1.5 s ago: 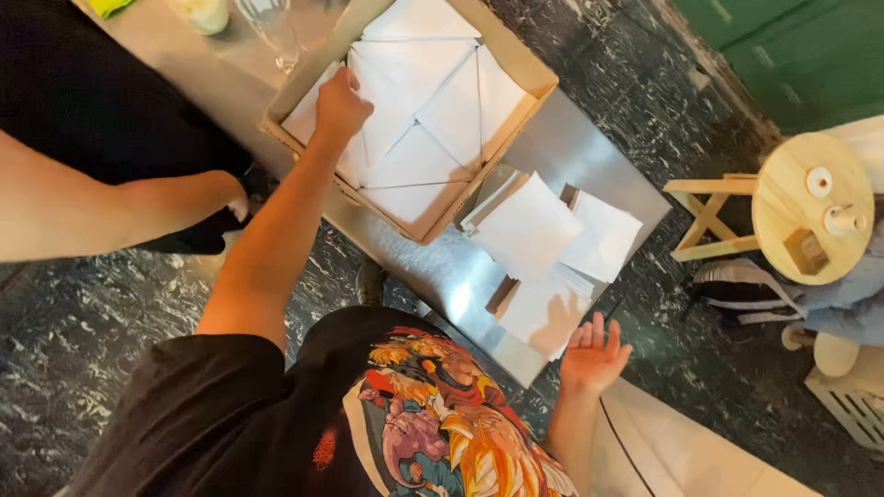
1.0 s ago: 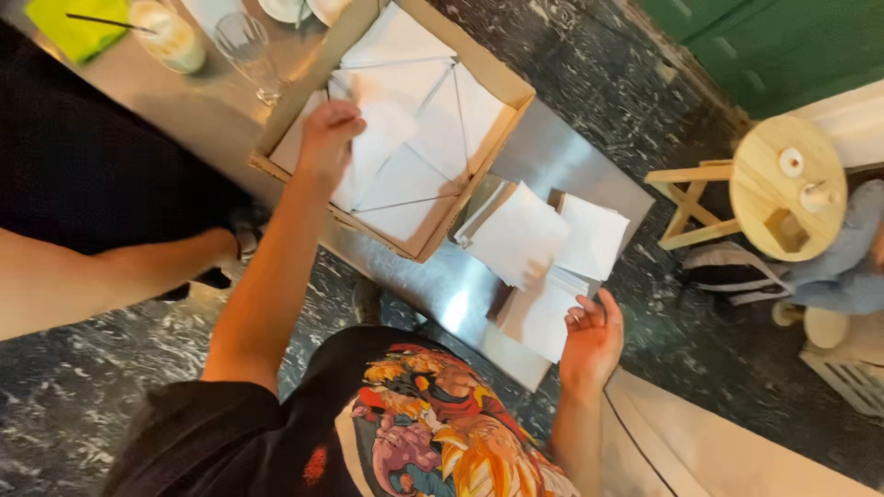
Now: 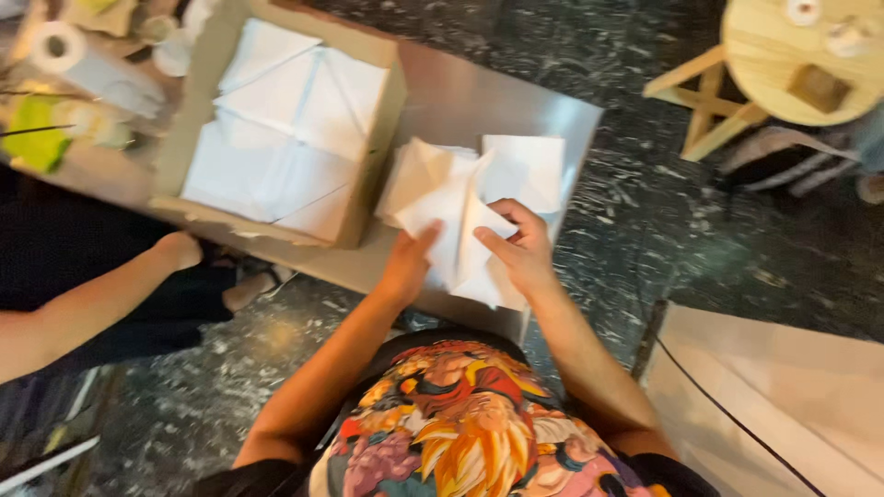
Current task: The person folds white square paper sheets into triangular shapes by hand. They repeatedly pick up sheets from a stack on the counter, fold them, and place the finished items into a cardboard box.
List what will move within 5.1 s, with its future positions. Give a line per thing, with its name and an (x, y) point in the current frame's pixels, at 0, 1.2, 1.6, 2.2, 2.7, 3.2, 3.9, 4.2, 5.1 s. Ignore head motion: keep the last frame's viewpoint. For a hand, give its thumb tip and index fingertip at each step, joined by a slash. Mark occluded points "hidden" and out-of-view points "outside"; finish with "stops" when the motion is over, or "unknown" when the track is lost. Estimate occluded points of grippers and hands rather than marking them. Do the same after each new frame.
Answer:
white paper napkin: (457, 221) (519, 165) (523, 167) (523, 167) (523, 167) (523, 167) (523, 167) (523, 167) hidden
white paper napkin: hidden hidden (254, 150) (255, 145) (382, 170) (408, 186) (432, 201) (438, 206) (520, 168)
left hand: (439, 221)/(438, 211) (354, 241)/(359, 240) (214, 176)/(234, 157) (248, 144)/(240, 139) (375, 180)/(366, 176) (399, 197)/(394, 189) (434, 250)/(444, 210) (423, 219)/(436, 215) (389, 213)/(394, 212)
right hand: (477, 229)/(486, 212) (537, 149)/(546, 131) (535, 223)/(541, 213) (489, 229)/(491, 216) (415, 204)/(422, 189) (442, 207)/(436, 199) (437, 217)/(441, 222) (454, 218)/(461, 228) (535, 167)/(538, 147)

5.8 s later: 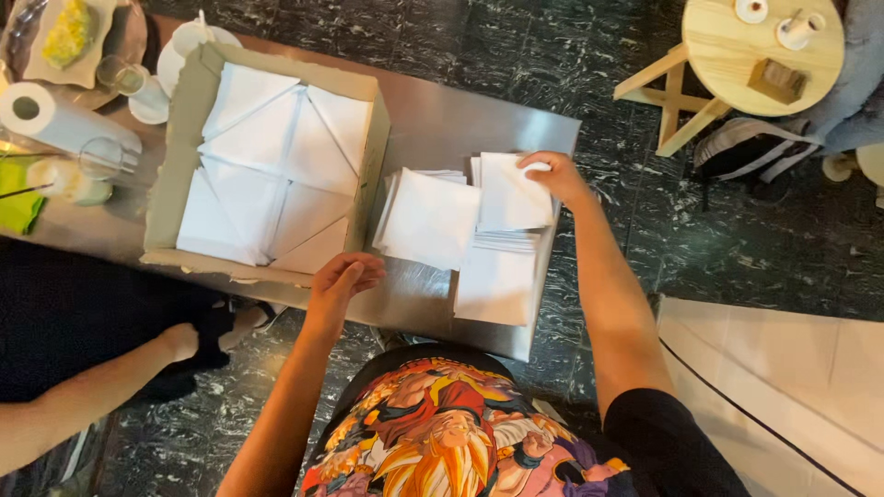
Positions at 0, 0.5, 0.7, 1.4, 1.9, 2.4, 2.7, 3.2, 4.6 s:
white paper napkin: hidden hidden hidden (285, 127) (277, 125) (380, 167) (411, 194) (430, 211) (432, 219)
left hand: (360, 262)/(372, 258) (300, 230)/(299, 222) (259, 194)/(255, 181) (272, 142)/(265, 123) (252, 141)/(251, 122) (345, 191)/(339, 185) (390, 207)/(383, 197) (422, 260)/(431, 207) (429, 244)/(438, 229)
right hand: (523, 174)/(518, 160) (489, 208)/(495, 172) (486, 209)/(497, 172) (507, 289)/(528, 263) (499, 285)/(514, 259) (466, 250)/(471, 218) (436, 232)/(432, 196) (449, 234)/(446, 218) (448, 257)/(458, 210)

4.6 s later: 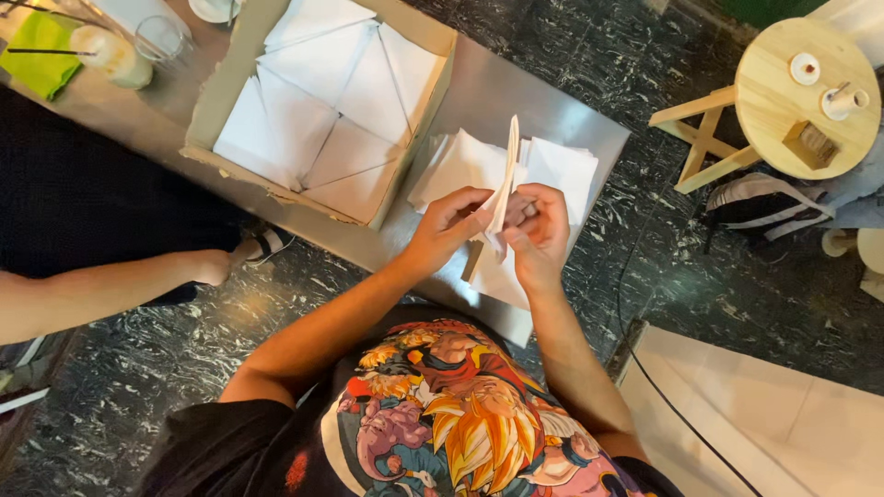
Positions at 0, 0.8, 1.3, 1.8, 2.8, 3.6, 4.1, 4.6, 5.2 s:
white paper napkin: (506, 186) (506, 182) (495, 203) (505, 217) (554, 176) stops
white paper napkin: hidden hidden hidden hidden hidden (342, 59) (332, 21) (402, 111) (453, 184)
left hand: (492, 212)/(501, 199) (486, 218)/(493, 215) (440, 199)/(435, 198) (452, 208)/(442, 207) (394, 206)/(403, 206) (311, 48)/(314, 29) (298, 22)/(296, 24) (369, 130)/(362, 106) (437, 193)/(449, 171)
right hand: (509, 228)/(525, 186) (498, 224)/(515, 201) (544, 216)/(556, 208) (530, 235)/(550, 209) (567, 160)/(600, 133) (529, 251)/(551, 228) (526, 284)/(541, 268) (481, 224)/(503, 195) (494, 196)/(483, 179)

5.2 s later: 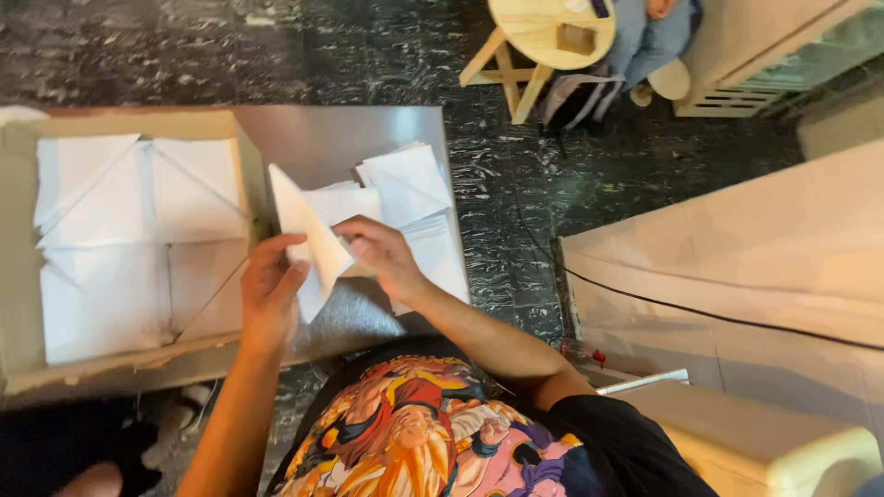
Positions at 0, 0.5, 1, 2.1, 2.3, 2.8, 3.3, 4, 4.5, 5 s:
white paper napkin: (312, 246) (335, 218) (320, 200) (393, 178) (400, 171) stops
white paper napkin: hidden hidden hidden hidden hidden hidden (111, 160) (273, 232) (304, 236) (364, 232)
left hand: (300, 264)/(298, 239) (327, 230)/(324, 215) (304, 208)/(267, 197) (234, 291)/(233, 292) (163, 273)/(162, 266) unknown
right hand: (347, 238)/(329, 229) (356, 217)/(367, 204) (359, 198)/(364, 165) (425, 164)/(396, 157) (413, 178)/(411, 153) (435, 260)/(433, 237) (426, 278)/(429, 257) (331, 269)/(328, 224) (328, 255)/(315, 233) (396, 221)/(406, 198)

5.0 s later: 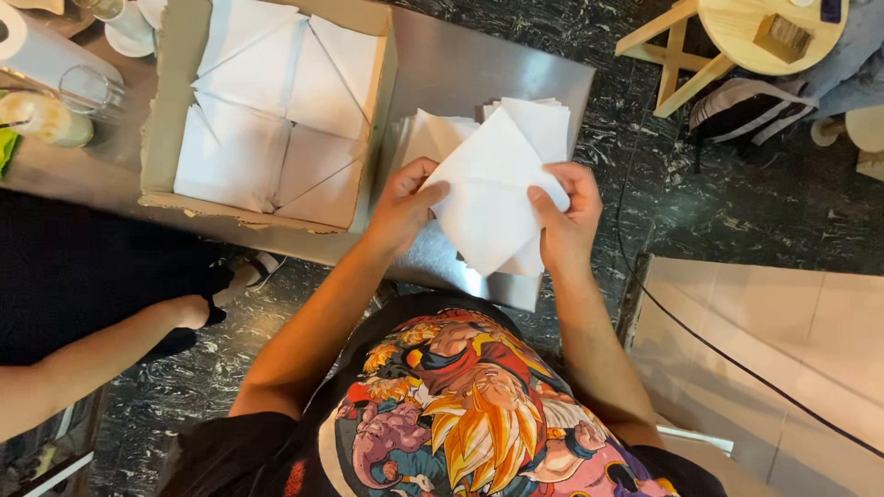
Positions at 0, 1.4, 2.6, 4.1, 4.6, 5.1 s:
white paper napkin: (493, 191) (526, 135) (530, 135) (530, 135) hidden hidden
white paper napkin: hidden hidden (361, 116) (513, 188) (519, 145) (519, 129)
left hand: (447, 186)/(446, 182) (292, 144)/(289, 133) (350, 135)/(344, 125) (460, 198)/(465, 197) (408, 207)/(414, 211) (331, 158)/(331, 159)
right hand: (529, 191)/(550, 172) (513, 154)/(527, 122) (442, 203)/(461, 155) (555, 189)/(560, 180) (549, 125)/(536, 116) (522, 142)/(525, 124)

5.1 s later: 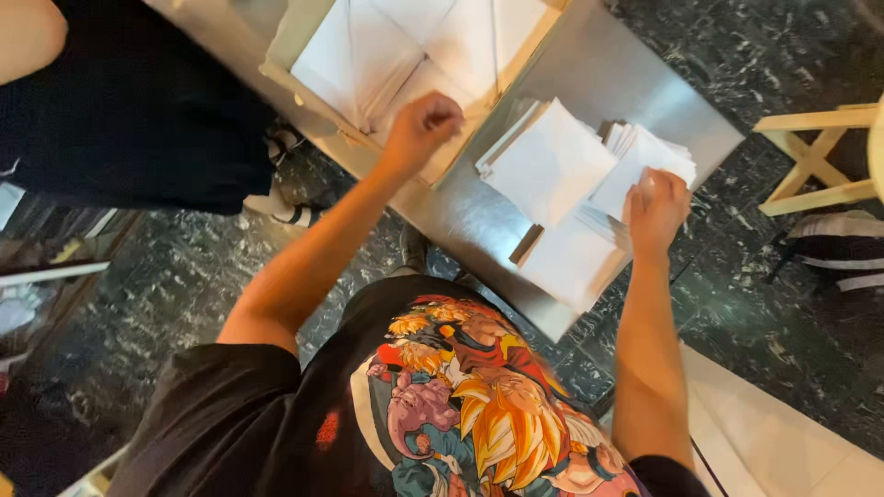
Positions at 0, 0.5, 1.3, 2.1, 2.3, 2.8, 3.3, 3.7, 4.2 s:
white paper napkin: hidden outside (471, 49) (561, 180) (584, 191) (615, 213) (627, 238) (653, 177) (657, 164)
left hand: (458, 121)/(459, 122) outside (449, 32)/(444, 24) (539, 172)/(543, 160) (551, 180)/(555, 171) (575, 236)/(594, 208) (567, 212)/(567, 201) (523, 202)/(523, 195) (452, 162)/(451, 154)
right hand: (642, 188)/(655, 172) (600, 266)/(606, 255) (585, 239)/(593, 224) (603, 225)/(589, 187) (620, 235)/(600, 202) (606, 241)/(619, 222) (656, 248)/(670, 239) (680, 170)/(684, 155) (632, 175)/(647, 163)

